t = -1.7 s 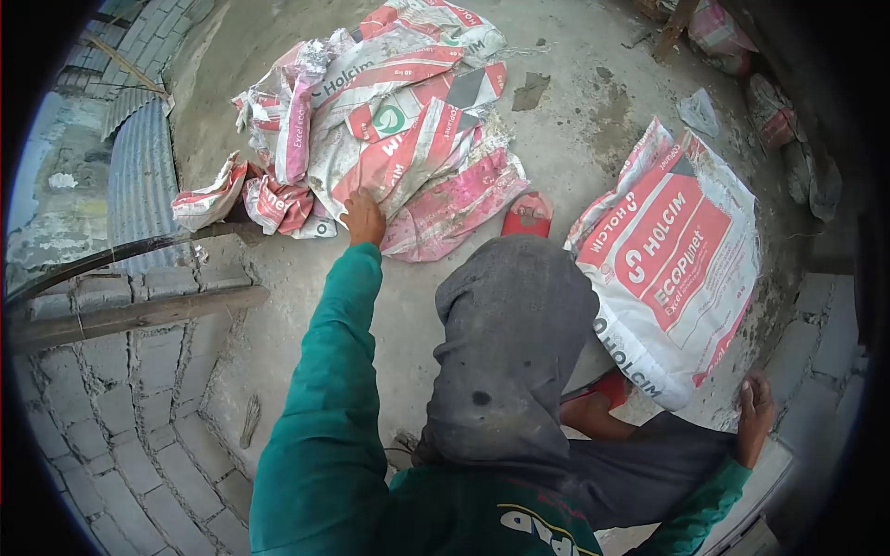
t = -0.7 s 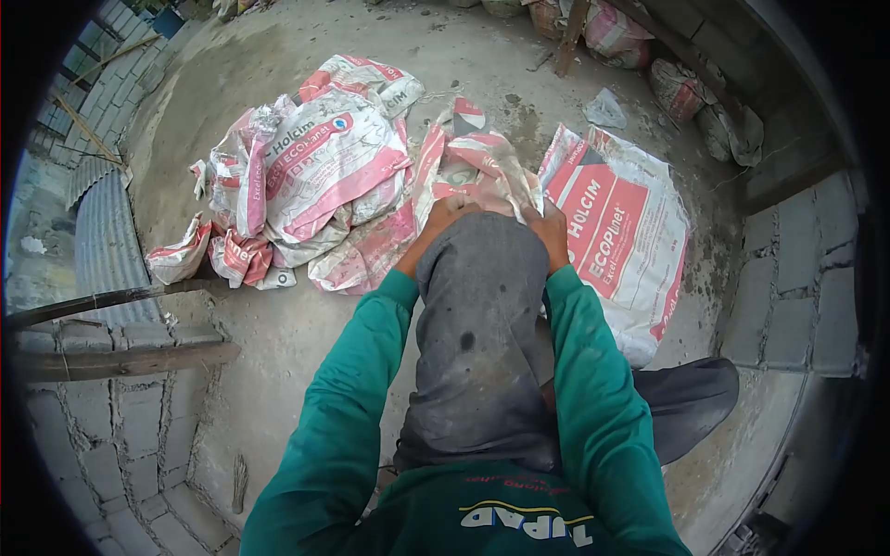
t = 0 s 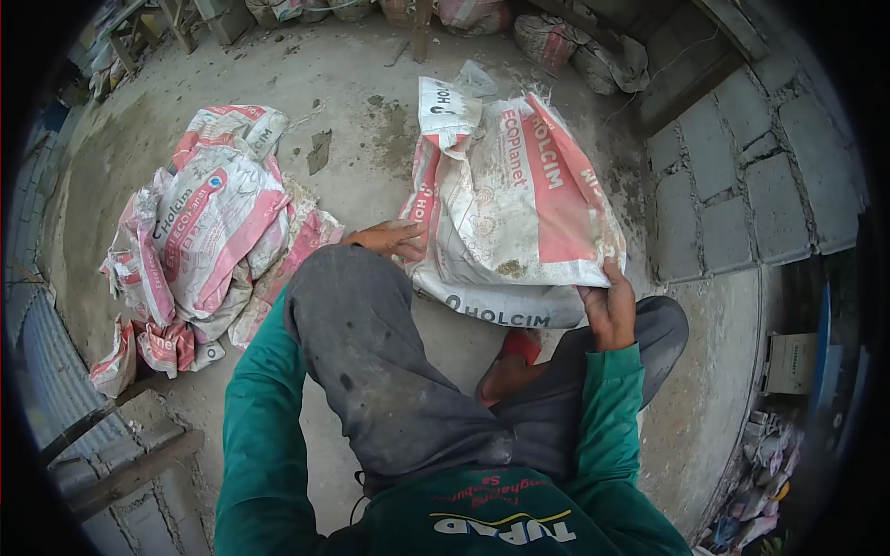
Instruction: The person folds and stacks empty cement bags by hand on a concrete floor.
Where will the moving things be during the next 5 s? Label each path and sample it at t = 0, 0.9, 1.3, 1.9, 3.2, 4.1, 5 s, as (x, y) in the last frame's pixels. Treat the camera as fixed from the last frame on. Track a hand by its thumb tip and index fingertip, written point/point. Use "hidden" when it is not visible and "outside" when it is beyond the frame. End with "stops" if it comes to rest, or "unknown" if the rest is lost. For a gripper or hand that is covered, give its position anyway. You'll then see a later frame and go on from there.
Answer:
red and white Holcim cement bag: (515, 195) (508, 206) (505, 207) (528, 196) (408, 200) stops
pink and white Holcim cement bag: (216, 229) (216, 229) (216, 229) (216, 229) (212, 215) (529, 113) (513, 213)
left hand: (424, 223)/(418, 231) (435, 243)/(424, 238) (450, 173)/(417, 143) (508, 101)/(513, 94) (202, 272)/(204, 276) (500, 140)/(476, 161) (366, 147)/(343, 130)
right hand: (607, 258)/(598, 245) (496, 290)/(526, 264) (491, 291)/(518, 269) (491, 290)/(519, 267) (615, 254)/(614, 252) (589, 143)/(557, 130) (490, 299)/(508, 262)

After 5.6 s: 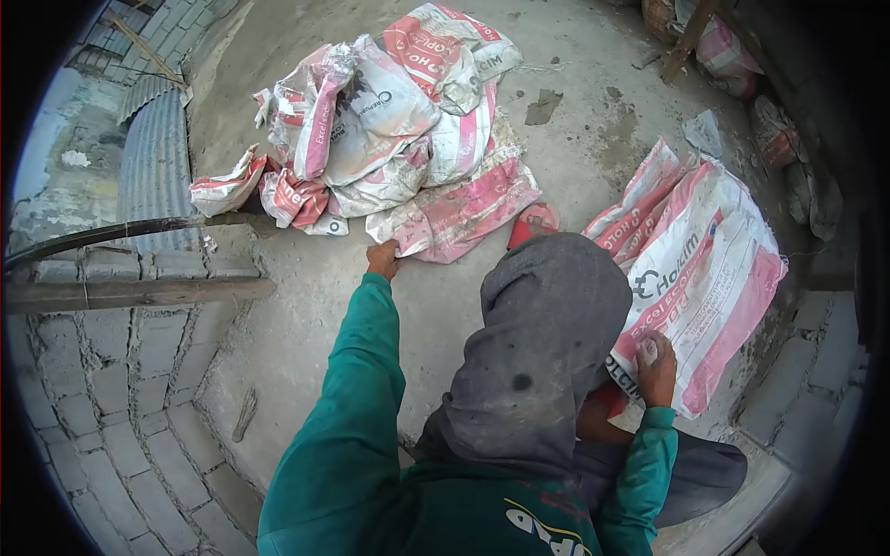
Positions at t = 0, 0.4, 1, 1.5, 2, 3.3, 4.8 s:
dirty pink Holcim Excel cement bag: (456, 208) (512, 151) (758, 235) (732, 312) (692, 313) stops
frayed pink and white cement bag: (382, 183) (382, 183) (382, 183) (381, 185) (379, 186) (768, 116) (687, 210)
left hand: (399, 237)/(389, 241) (466, 149)/(459, 130) (713, 419)/(732, 346) (597, 190)/(583, 162) (414, 211)/(383, 216) (774, 80)/(762, 81) (581, 189)/(562, 185)
right hand: (639, 349)/(651, 333) (631, 296)/(624, 291) (777, 338)/(775, 313) (723, 376)/(755, 376) (654, 393)/(656, 373) (757, 194)/(777, 162) (675, 290)/(678, 288)

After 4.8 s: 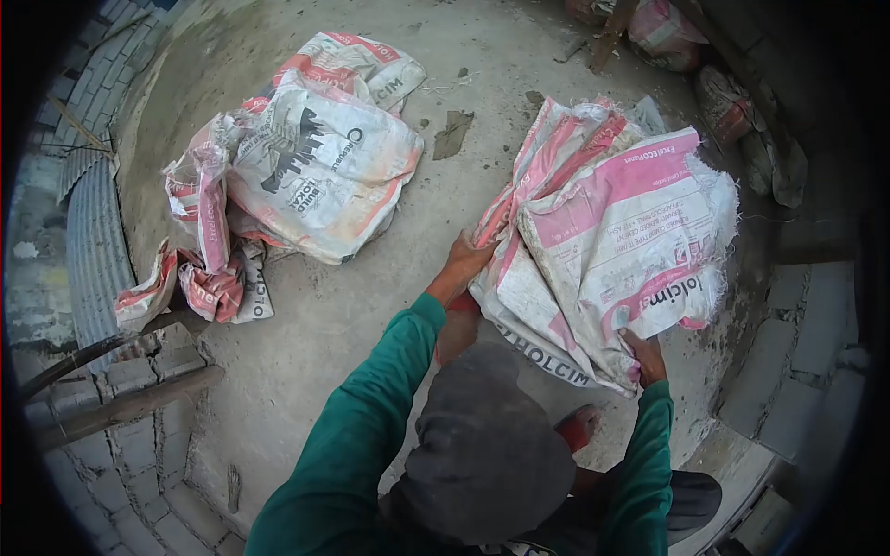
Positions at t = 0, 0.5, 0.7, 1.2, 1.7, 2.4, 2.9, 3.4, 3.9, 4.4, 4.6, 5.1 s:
frayed pink and white cement bag: (633, 243) (587, 178) (611, 202) (640, 225) hidden hidden hidden hidden hidden hidden hidden hidden
white Republic cement bag with skyline print: (323, 167) (317, 163) (324, 148) outside (629, 239) (615, 223) (607, 215) (609, 251) (609, 251) (609, 251) (609, 251) hidden
stained pink-striped cement bag: (336, 242) (336, 242) (336, 242) (336, 242) (336, 242) (317, 191) (319, 194) (336, 202) (332, 273) outside outside (595, 230)
left hand: (500, 241)/(480, 234) (331, 238)/(322, 259) (348, 199)/(341, 204) unknown
right hand: (626, 332)/(631, 320) (585, 292)/(604, 255) (555, 311)/(578, 280) (595, 313)/(609, 294) (685, 356)/(691, 335) unknown

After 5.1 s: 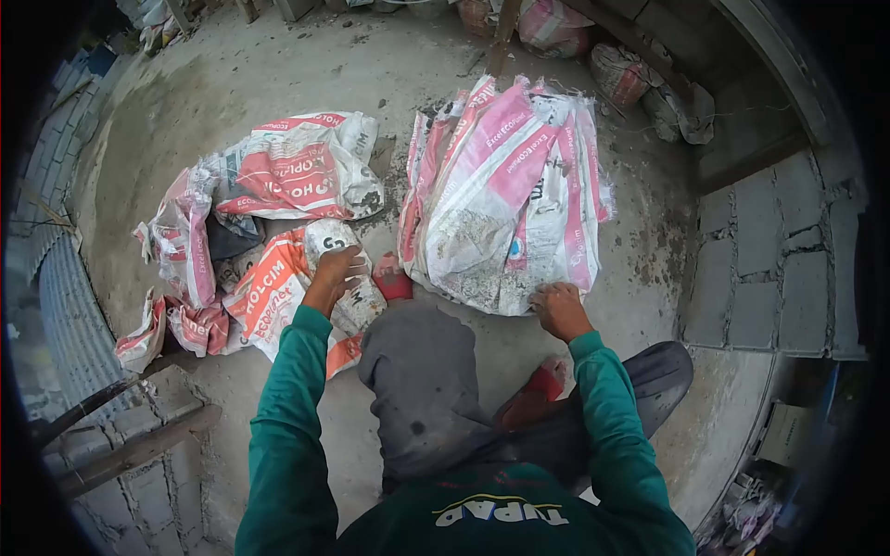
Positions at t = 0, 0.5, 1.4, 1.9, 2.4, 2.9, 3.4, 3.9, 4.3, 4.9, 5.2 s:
red and white Holcim ECOPlanet bag: (306, 170) (303, 162) (355, 25) (530, 194) (476, 191) (491, 192) (491, 192) (491, 192) hidden hidden hidden
orange and white Holcim cement bag: (292, 292) (292, 292) (292, 292) (292, 292) (292, 292) (301, 305) (254, 232) (480, 152) (512, 213) (479, 201) (471, 195)
left hand: (363, 245)/(363, 252) (356, 197)/(361, 205) (511, 90)/(491, 70) (454, 255)/(435, 206) (413, 272)/(385, 243) (298, 352)/(303, 348) (254, 188)/(239, 181) (602, 22)/(568, 8) (443, 265)/(426, 207) (467, 216)/(452, 182) (396, 197)/(371, 174)
right hand: (536, 311)/(532, 297) (494, 317)/(513, 287) (353, 180)/(429, 103) (566, 317)/(560, 323) (471, 273)/(495, 237) (485, 276)/(501, 254) (377, 300)/(398, 217) (590, 191)/(575, 207) (578, 264)/(583, 268) (486, 212)/(486, 204) (479, 231)/(477, 217)

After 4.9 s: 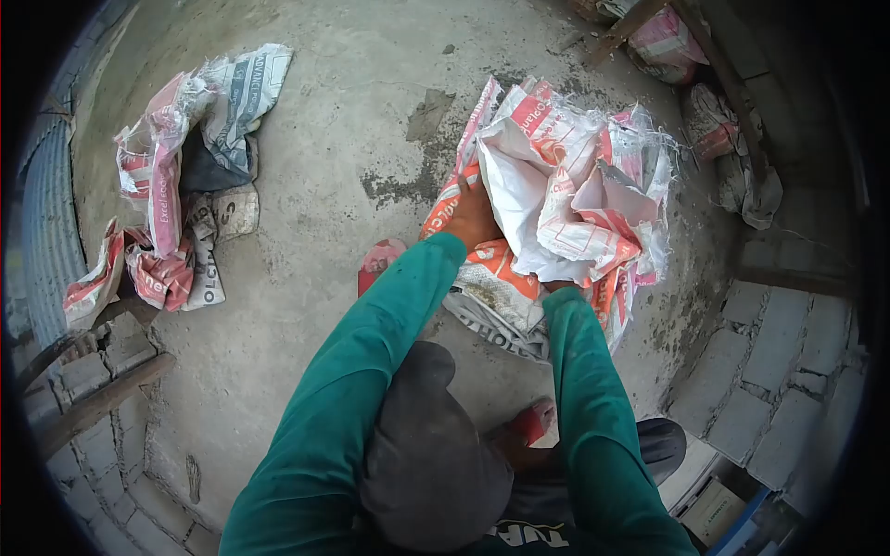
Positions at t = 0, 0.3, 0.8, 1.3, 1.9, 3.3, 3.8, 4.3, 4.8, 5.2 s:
orange and white Holcim cement bag: (542, 222) (534, 210) (545, 201) (470, 181) stops
crumpled pink Holcim ECOPlanet bag: (156, 167) (156, 167) (208, 175) (318, 296) (329, 313) (653, 317) (677, 409) (659, 325) (496, 536) (496, 536)
torn grey-white and red cement bag: hidden hidden (137, 195) (304, 236) (265, 242) (111, 479) (429, 293) hidden (616, 239) (601, 204)
left hand: (520, 233)/(515, 183) (446, 191)/(421, 147) (224, 223)/(222, 219) (381, 332)/(367, 310) (199, 303)/(196, 297) (213, 234)/(224, 224) (373, 254)/(370, 234) (687, 382)/(682, 345) (529, 305)/(539, 289) (251, 255)/(198, 225)
right hand: (544, 237)/(543, 222) (527, 255)/(527, 235) (558, 255)/(560, 239) (402, 275)/(444, 234) (403, 303)/(398, 288) (730, 261)/(738, 274) (609, 346)/(601, 314) (682, 267)/(684, 273) (625, 310)/(669, 284) (549, 271)/(564, 242)

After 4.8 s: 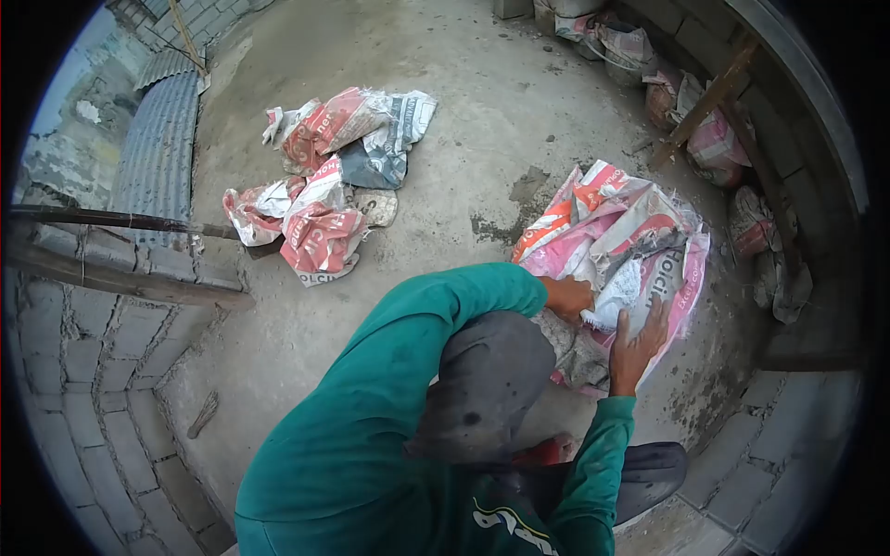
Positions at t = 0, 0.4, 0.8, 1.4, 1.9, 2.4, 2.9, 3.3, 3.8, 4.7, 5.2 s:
torn grey-white and red cement bag: (633, 264) (637, 265) (635, 270) (671, 342) hidden hidden hidden hidden hidden hidden hidden
red, white and black Holcim bag: (323, 229) (323, 229) (325, 204) (621, 144) (637, 304) (705, 228) (615, 279) stops
white cement bag with red edges: (257, 211) (257, 211) (257, 211) (257, 211) (257, 211) (257, 211) (257, 211) (257, 211) (261, 209) (305, 143) (599, 193)
left hand: (573, 319)/(582, 312) (395, 228)/(371, 191) (304, 188)/(297, 195) outside (571, 290)/(538, 277) (618, 228)/(639, 278) (527, 304)/(504, 294) (526, 309)/(492, 292) (276, 245)/(253, 232) (170, 76)/(178, 55) unknown
right hand: (634, 309)/(666, 297) (592, 313)/(608, 295) (612, 308)/(619, 300) (563, 290)/(585, 260) (657, 369)/(651, 352) (822, 293)/(812, 249) (653, 365)/(665, 368) (574, 309)/(612, 292) (569, 308)/(600, 293) (508, 292)/(568, 235) (631, 285)/(702, 236)

